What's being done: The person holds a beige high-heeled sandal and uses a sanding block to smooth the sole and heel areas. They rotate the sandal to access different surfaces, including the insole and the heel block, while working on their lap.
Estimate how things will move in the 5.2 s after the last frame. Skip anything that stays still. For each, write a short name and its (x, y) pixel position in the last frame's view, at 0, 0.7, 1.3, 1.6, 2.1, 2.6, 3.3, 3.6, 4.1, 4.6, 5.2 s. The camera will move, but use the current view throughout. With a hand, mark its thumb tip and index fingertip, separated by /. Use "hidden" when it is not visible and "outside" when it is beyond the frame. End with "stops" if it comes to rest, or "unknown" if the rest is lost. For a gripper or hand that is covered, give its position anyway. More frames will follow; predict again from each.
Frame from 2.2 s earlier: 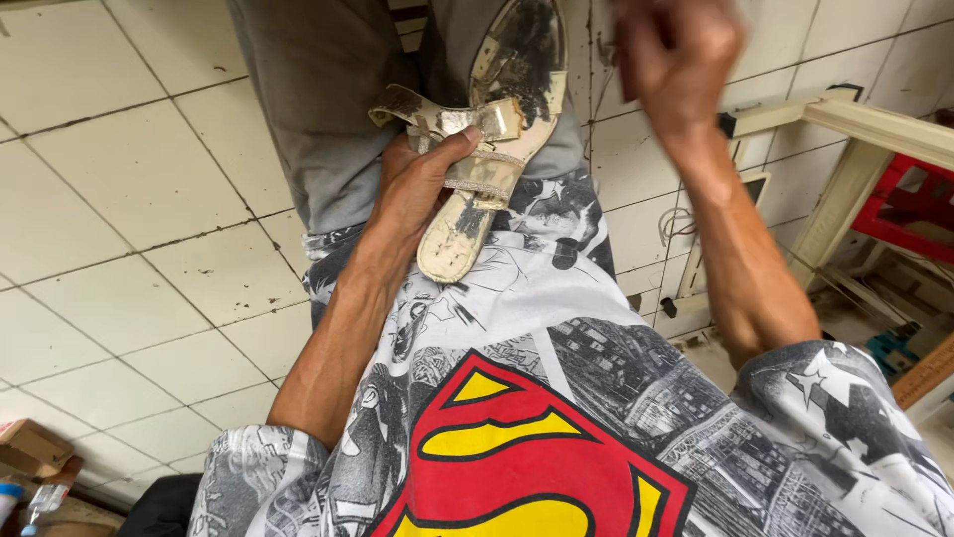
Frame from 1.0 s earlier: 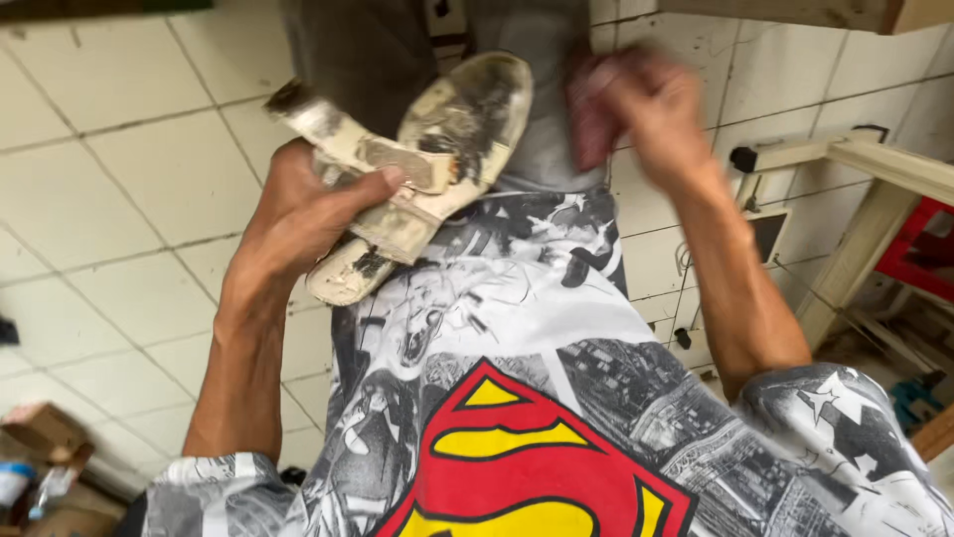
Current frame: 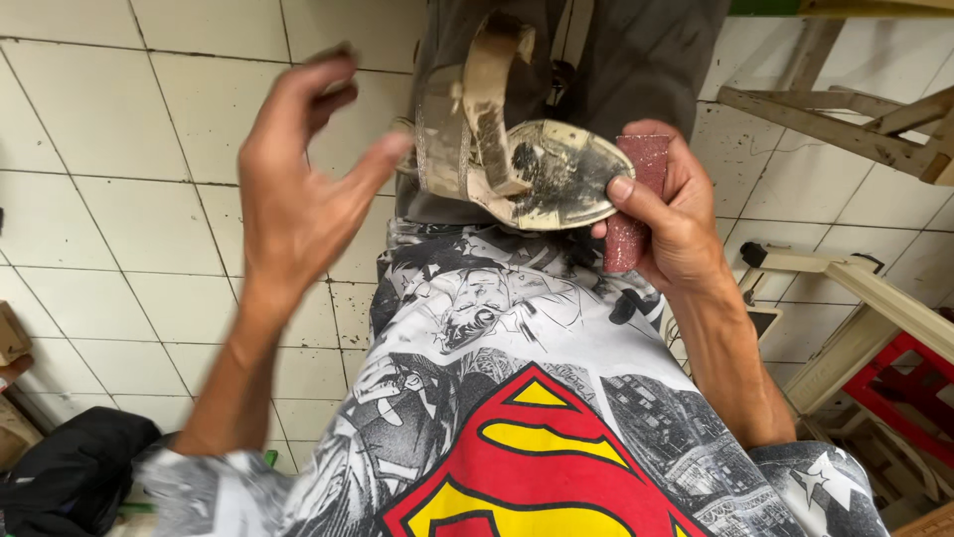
worn beige sandal: (499, 161) (421, 140) (467, 184) (547, 253) (531, 252) (531, 252) (529, 259) (529, 257) (526, 254) (522, 250) (530, 253)
dark red folded sandpaper block: (634, 204) (548, 236) (615, 277) (594, 301) (564, 272) (551, 282) (560, 297) (557, 296) (569, 305) (552, 284) (564, 295)
left hand: (419, 167)/(369, 97) (435, 150)/(402, 122) (473, 170)/(439, 119) (574, 246)/(561, 194) (555, 243)/(542, 204) (551, 250)/(537, 216) (546, 246)/(531, 213) (546, 249)/(532, 210) (538, 234)/(535, 214) (546, 258)/(529, 209) (542, 238)/(532, 208)
right hand: (611, 194)/(628, 146) (531, 227)/(560, 178) (596, 273)/(595, 249) (616, 306)/(596, 303) (574, 271)/(561, 268) (565, 281)/(551, 278) (573, 290)/(549, 282) (567, 289)/(550, 285) (584, 298)/(560, 296) (568, 285)/(551, 283) (576, 294)/(558, 288)

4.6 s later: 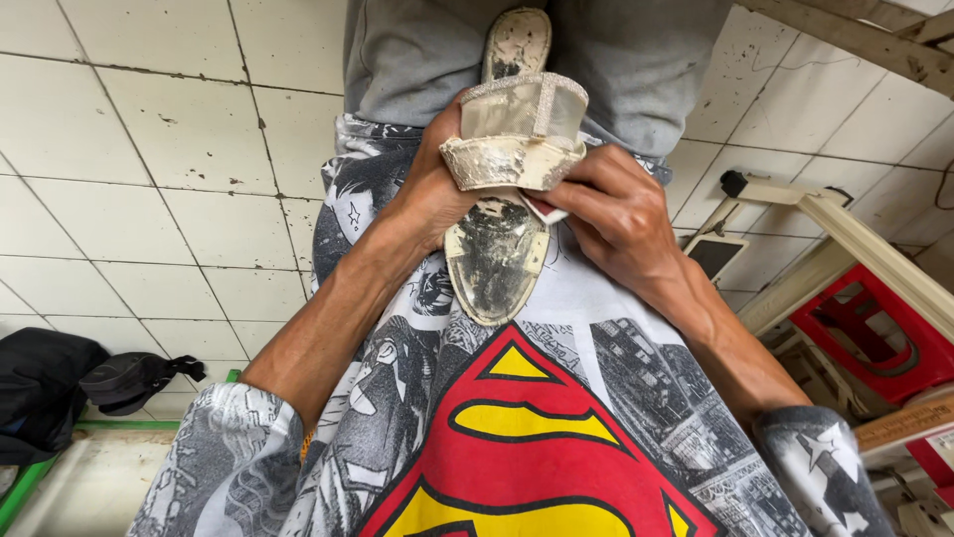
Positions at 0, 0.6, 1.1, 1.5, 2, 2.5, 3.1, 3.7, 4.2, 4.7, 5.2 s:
worn beige sandal: (508, 161) (518, 166) (514, 163) (516, 167) (516, 166) (517, 166) (526, 156) (529, 158) (537, 151) (537, 145) (541, 152)
dark red folded sandpaper block: (544, 206) (558, 220) (573, 254) (568, 246) (568, 235) (571, 234) (560, 207) (572, 219) (591, 223) (595, 256) (594, 241)
left hand: (540, 172)/(520, 108) (536, 146)/(523, 106) (543, 154)/(524, 104) (542, 145)/(529, 114) (540, 174)/(518, 99) (538, 153)/(520, 101) (549, 154)/(525, 99) (534, 134)/(522, 100) (569, 127)/(538, 85) (571, 168)/(545, 89) (565, 130)/(545, 91)
right hand: (564, 208)/(543, 204) (573, 219)/(551, 211) (572, 248)/(554, 234) (570, 243)/(555, 229) (579, 227)/(557, 218) (582, 234)/(562, 224) (567, 197)/(556, 188) (580, 201)/(562, 195) (596, 221)/(587, 213) (586, 246)/(584, 225) (599, 221)/(586, 205)

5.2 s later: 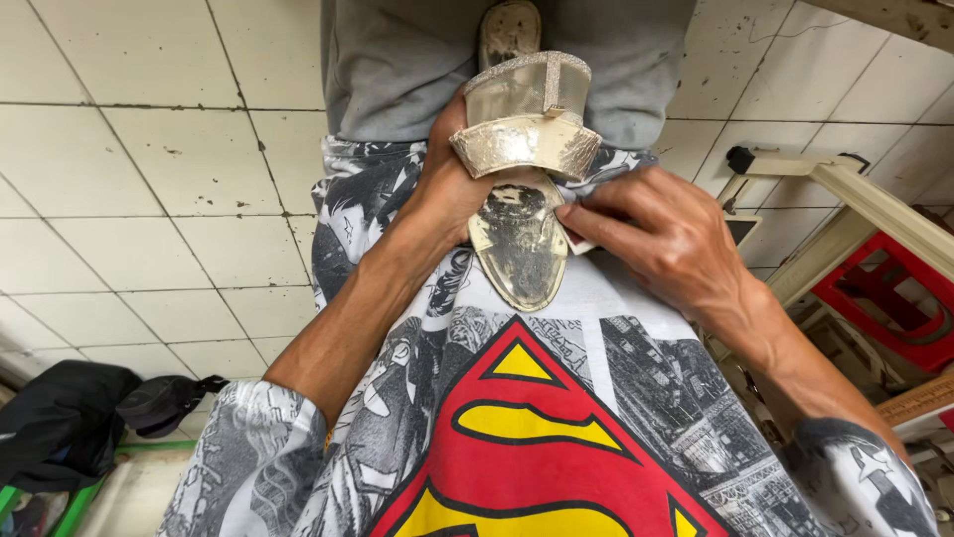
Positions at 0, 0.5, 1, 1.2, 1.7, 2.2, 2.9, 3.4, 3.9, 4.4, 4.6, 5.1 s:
worn beige sandal: (519, 149) (524, 134) (561, 68) (544, 80) (518, 85) (517, 96) (523, 83) (538, 59) (567, 32) outside outside outside
dark red folded sandpaper block: (577, 236) (576, 199) (606, 146) (593, 162) (566, 198) (555, 204) (562, 177) (583, 159) (623, 144) (636, 118) (652, 84) (710, 39)
left hand: (539, 126)/(518, 87) (566, 165)/(532, 75) (535, 85)/(581, 81) (510, 105)/(547, 99) (489, 100)/(537, 103) (480, 108)/(522, 112) (486, 97)/(527, 101) (512, 83)/(541, 80) (534, 58)/(576, 63) (524, 16)/(589, 18) (515, 18)/(582, 10) (510, 29)/(566, 5)
right hand: (580, 215)/(565, 201) (591, 198)/(576, 187) (631, 151)/(599, 131) (617, 172)/(592, 145) (589, 206)/(565, 181) (577, 210)/(556, 181) (590, 175)/(563, 152) (597, 171)/(583, 152) (639, 163)/(627, 141) (647, 134)/(651, 99) (632, 130)/(647, 97) (707, 83)/(714, 49)

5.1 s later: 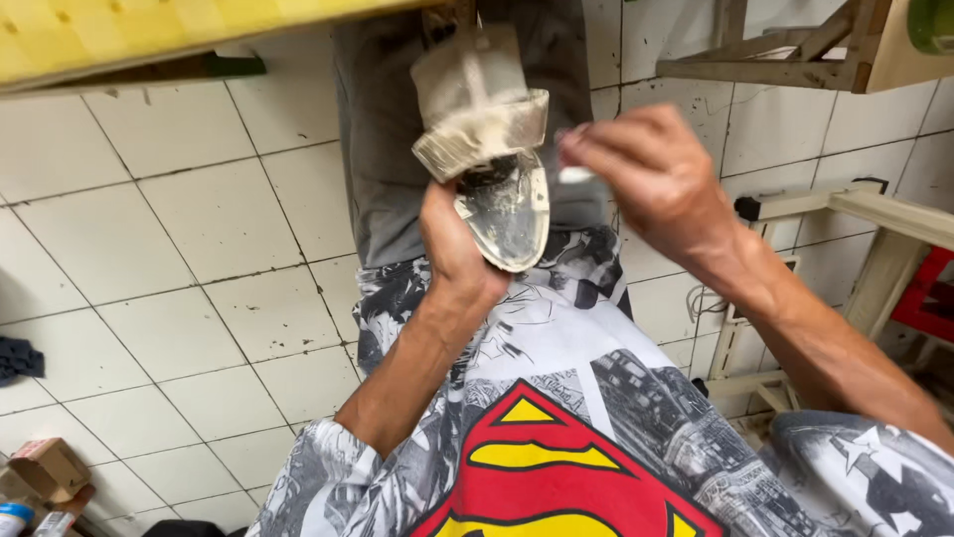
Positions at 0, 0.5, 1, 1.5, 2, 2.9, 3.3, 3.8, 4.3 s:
worn beige sandal: (483, 137) (477, 136) (466, 133) (474, 132) (470, 141) (474, 131) (478, 142) (527, 207) (484, 167)
dark red folded sandpaper block: (572, 161) (531, 248) (515, 260) (521, 260) (526, 247) (623, 207) (603, 252) (683, 160) outside
left hand: (460, 178)/(494, 157) (443, 157)/(500, 137) (440, 157)/(493, 138) (448, 163)/(499, 139) (445, 173)/(500, 149) (481, 182)/(456, 145) (525, 220)/(512, 179) (489, 295)/(442, 149) (462, 82)/(468, 133)
right hand: (583, 184)/(575, 166) (535, 246)/(530, 223) (524, 261)/(518, 237) (532, 254)/(527, 233) (536, 243)/(526, 221) (638, 198)/(638, 147) (615, 199)/(581, 193) (619, 140)/(576, 165) (669, 2)/outside

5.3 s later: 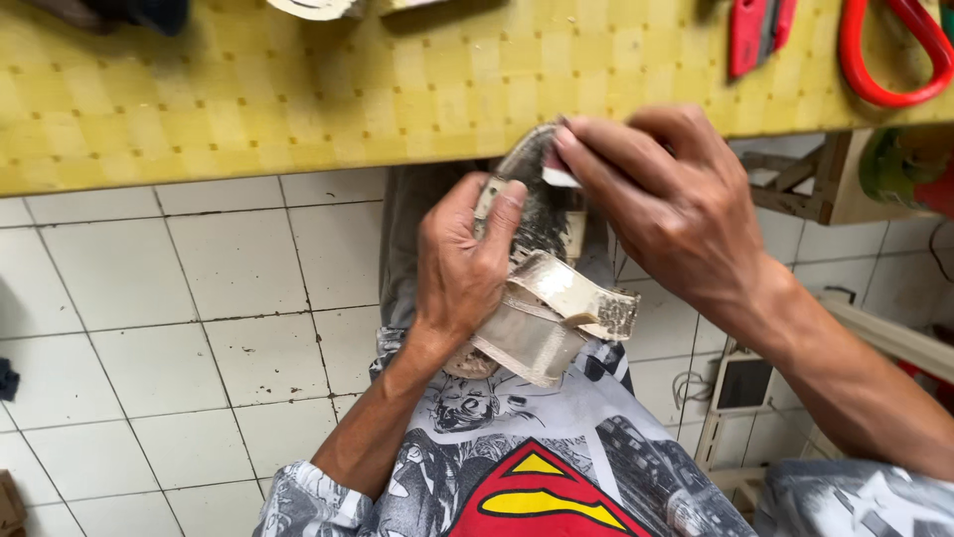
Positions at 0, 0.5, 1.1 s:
dark red folded sandpaper block: (559, 161) (546, 144) (555, 154)

